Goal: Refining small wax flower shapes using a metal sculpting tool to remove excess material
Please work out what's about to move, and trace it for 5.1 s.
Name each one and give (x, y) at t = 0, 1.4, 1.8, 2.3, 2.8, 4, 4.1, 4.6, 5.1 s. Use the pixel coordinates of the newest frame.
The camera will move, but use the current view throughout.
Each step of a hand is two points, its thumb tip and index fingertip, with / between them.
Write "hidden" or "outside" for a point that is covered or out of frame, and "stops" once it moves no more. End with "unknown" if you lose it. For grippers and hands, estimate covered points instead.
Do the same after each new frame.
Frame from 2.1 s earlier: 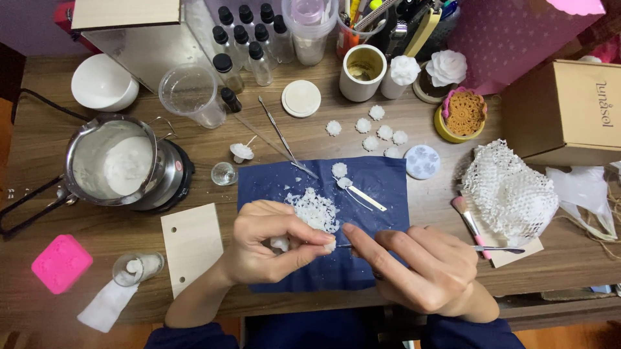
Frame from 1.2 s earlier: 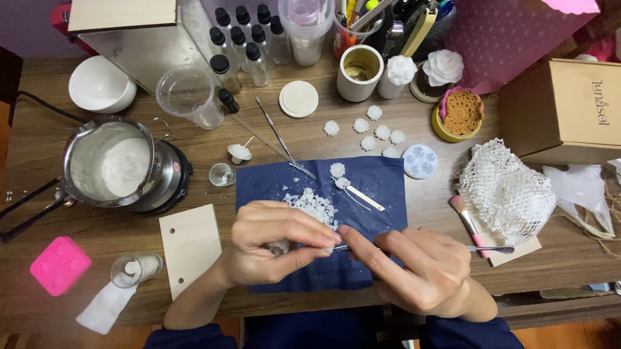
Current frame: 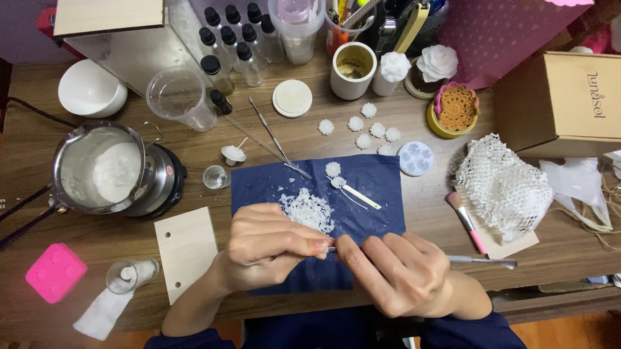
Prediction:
metal sculpting tool: (420, 256) (380, 230) (365, 240) (377, 197) (383, 175) (369, 229) (370, 242) (377, 231) (387, 210)
large hollow white wax chunk: hidden (280, 250) (284, 249) hidden hidden (269, 242) (263, 237) (256, 229) (291, 214)
small white wax flower: (338, 181) (338, 181) (338, 181) (338, 181) (340, 183) (310, 230) (301, 227) (296, 218) (334, 209)
small white wax bit: (323, 250) hidden (330, 244) (317, 230) hidden hidden hidden hidden hidden
left hand: (317, 244)/(322, 253) (330, 246)/(316, 246) (326, 247)/(321, 245) (320, 236)/(322, 224) (302, 214)/(300, 215) (313, 237)/(308, 245) (300, 237)/(298, 246) (297, 228)/(294, 228) (325, 220)/(325, 202)
right hand: (340, 245)/(347, 237) (353, 240)/(323, 227) (358, 235)/(326, 235) (337, 221)/(314, 210) (348, 190)/(347, 180) (337, 230)/(328, 232) (330, 239)/(328, 235) (361, 226)/(346, 232) (340, 229)/(332, 194)

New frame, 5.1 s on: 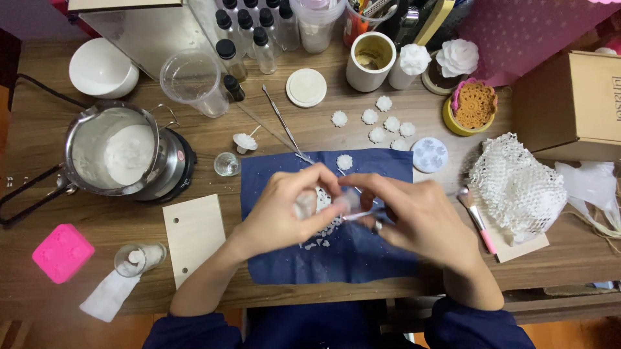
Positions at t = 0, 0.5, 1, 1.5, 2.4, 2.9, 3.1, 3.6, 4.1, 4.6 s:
metal sculpting tool: (403, 205) (409, 177) (404, 162) (420, 209) (428, 225) (430, 228) (428, 231) (437, 239) (427, 217) (408, 203)
large hollow white wax chunk: (305, 205) (304, 190) (297, 189) (306, 208) (309, 220) (309, 222) (308, 225) (314, 235) (313, 242) (309, 225)
small white wax flower: (348, 202) (360, 185) (358, 174) stops
left hand: (339, 212)/(341, 193) (314, 200)/(329, 174) (321, 218)/(322, 176) (335, 212)/(327, 194) (339, 214)/(331, 207) (340, 216)/(322, 213) (340, 219)/(325, 213) (345, 229)/(329, 223) (348, 241)/(320, 234) (345, 229)/(325, 221)
right hand: (353, 222)/(347, 186) (363, 196)/(367, 182) (381, 164)/(355, 145) (368, 200)/(365, 185) (369, 215)/(368, 196) (366, 216)/(370, 197) (368, 218)/(368, 200) (373, 223)/(371, 214) (365, 229)/(366, 216) (376, 222)/(368, 198)

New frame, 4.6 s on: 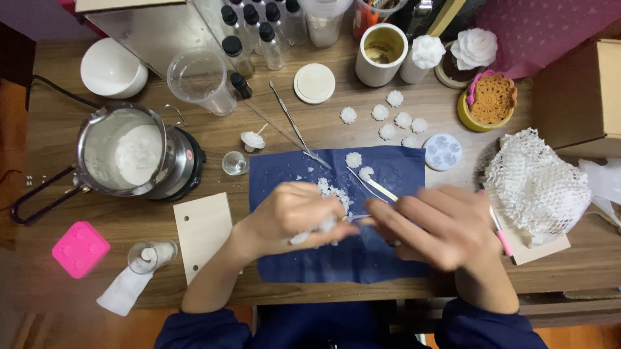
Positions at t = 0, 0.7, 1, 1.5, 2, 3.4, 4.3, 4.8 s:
metal sculpting tool: (417, 208) (438, 237) (427, 239) (421, 206) (421, 227) (385, 220) (414, 172) (397, 174)
large hollow white wax chunk: (315, 229) (310, 226) (321, 218) (325, 241) (321, 225) (307, 199) (323, 173) (336, 177)
white wax fragment: hidden hidden hidden hidden hidden hidden (367, 202) (352, 204)
left hand: (352, 233)/(332, 225) (349, 215)/(326, 213) (350, 209)/(317, 217) (352, 271)/(339, 237) (359, 236)/(336, 214) (292, 236)/(332, 210) (336, 174)/(323, 181) (338, 184)/(341, 167)
right hand: (384, 228)/(376, 202) (363, 226)/(369, 204) (367, 218)/(368, 206) (371, 225)/(365, 218) (381, 226)/(368, 210) (362, 224)/(357, 208) (373, 201)/(370, 196) (358, 200)/(354, 197)

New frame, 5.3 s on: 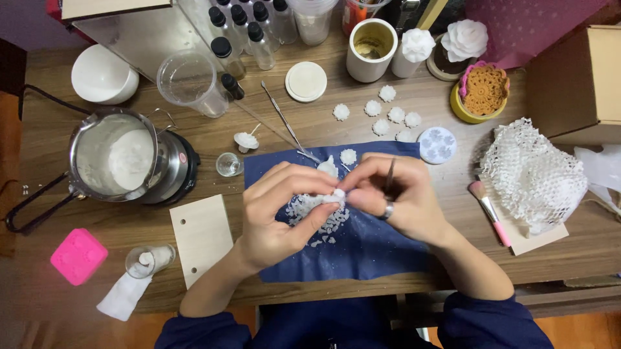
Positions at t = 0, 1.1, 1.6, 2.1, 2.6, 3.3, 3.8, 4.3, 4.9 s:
metal sculpting tool: (389, 182) (367, 223) (363, 230) (368, 236) (360, 237) (377, 249) (361, 229) (368, 238) (367, 243)
white wax fragment: (338, 196) (329, 211) (318, 228) (318, 232) (329, 233) (295, 199) (314, 206) (317, 219) (330, 249)
left hand: (341, 201)/(337, 192) (322, 219)/(324, 200) (320, 251)/(304, 217) (329, 233)/(330, 223) (313, 235)/(324, 234) (290, 208)/(296, 204) (309, 206)/(316, 195) (318, 223)/(326, 226) (321, 244)/(322, 259)
right hand: (345, 199)/(343, 187) (386, 228)/(339, 204) (359, 237)/(335, 213) (362, 231)/(332, 231) (356, 236)/(338, 224) (363, 244)/(330, 221) (349, 225)/(321, 200) (358, 243)/(334, 221) (354, 248)/(331, 233)

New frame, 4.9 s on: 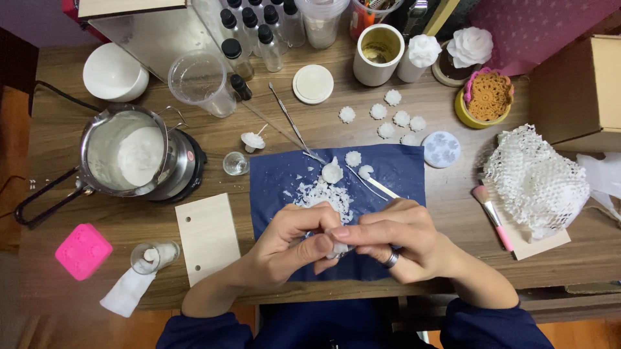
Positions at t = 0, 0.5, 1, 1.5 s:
metal sculpting tool: (374, 242) (376, 242) (383, 242) (383, 234)
white wax fragment: (337, 247) (345, 262) (329, 223) (320, 204)
left hand: (330, 241)/(329, 257) (344, 258)/(343, 267) (328, 227)/(340, 223) (323, 207)/(329, 194)
right hand: (360, 247)/(338, 232) (364, 252)/(342, 252) (376, 247)/(346, 239) (389, 230)/(350, 206)

